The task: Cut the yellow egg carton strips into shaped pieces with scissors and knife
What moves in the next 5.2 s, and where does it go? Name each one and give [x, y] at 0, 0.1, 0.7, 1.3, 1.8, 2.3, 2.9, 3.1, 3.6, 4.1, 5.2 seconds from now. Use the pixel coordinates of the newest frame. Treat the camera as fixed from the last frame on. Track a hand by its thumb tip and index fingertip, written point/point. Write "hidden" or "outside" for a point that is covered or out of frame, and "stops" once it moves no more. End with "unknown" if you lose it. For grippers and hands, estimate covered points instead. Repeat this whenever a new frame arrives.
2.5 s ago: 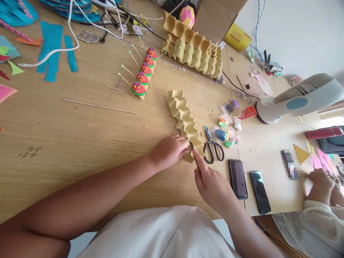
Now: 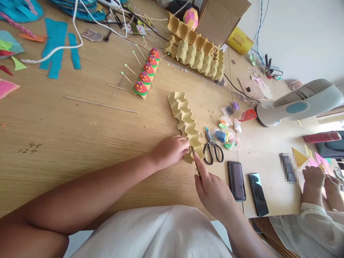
small thin-bladed knife: [195, 157] [193, 153] [196, 159] [193, 152] [196, 160] [194, 156] [195, 153] [202, 160] stops
right hand: [198, 174]/[195, 154] [197, 172]/[195, 151] [198, 175]/[196, 155] [196, 171]/[195, 150] [198, 176]/[196, 155] [197, 173]/[195, 153] [199, 169]/[196, 149] [205, 178]/[203, 154] [203, 181]/[199, 158] [206, 181]/[199, 158] [211, 181]/[203, 160]

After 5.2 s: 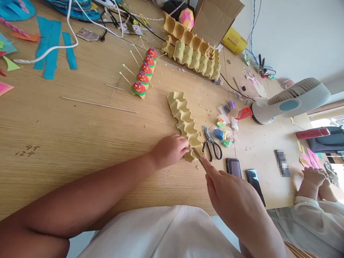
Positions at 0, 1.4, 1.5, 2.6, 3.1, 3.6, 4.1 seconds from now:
right hand: [211, 177]/[203, 158] [208, 182]/[201, 161] [209, 182]/[202, 160] [205, 179]/[203, 160] [204, 178]/[201, 159] stops

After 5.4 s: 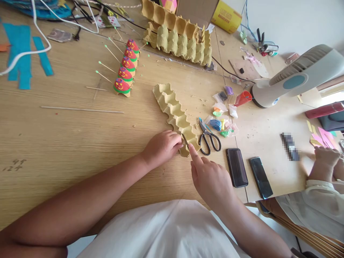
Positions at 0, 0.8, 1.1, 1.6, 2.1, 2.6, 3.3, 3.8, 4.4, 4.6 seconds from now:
small thin-bladed knife: [188, 145] [188, 146] [190, 148] [189, 146] [188, 146] [191, 150] [189, 146] [191, 151] stops

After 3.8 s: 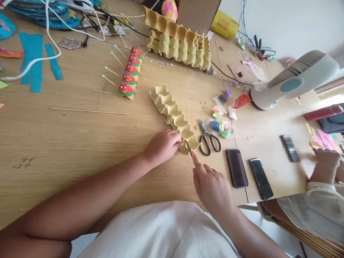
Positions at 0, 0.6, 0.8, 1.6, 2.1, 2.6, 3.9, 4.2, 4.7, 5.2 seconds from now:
small thin-bladed knife: [191, 151] [192, 151] [192, 150] [191, 150] [190, 147] [187, 144] [194, 159] stops
right hand: [197, 170]/[193, 153] [201, 168]/[196, 152] [199, 168]/[195, 151] [198, 169]/[195, 151] [198, 165]/[192, 147] [196, 163]/[190, 146] [201, 179]/[198, 160] stops

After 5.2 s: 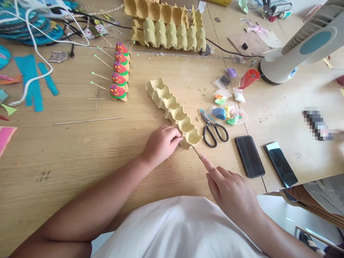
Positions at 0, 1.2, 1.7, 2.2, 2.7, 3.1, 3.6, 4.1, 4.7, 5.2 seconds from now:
small thin-bladed knife: [199, 155] [186, 133] [186, 134] [185, 134] [186, 134] [186, 135] [186, 133] [185, 134] [185, 131] [187, 135]
left hand: [180, 137]/[177, 140] [176, 130]/[176, 130] [176, 130]/[175, 131] stops
right hand: [210, 174]/[202, 155] [197, 151]/[189, 132] [196, 153]/[189, 134] stops

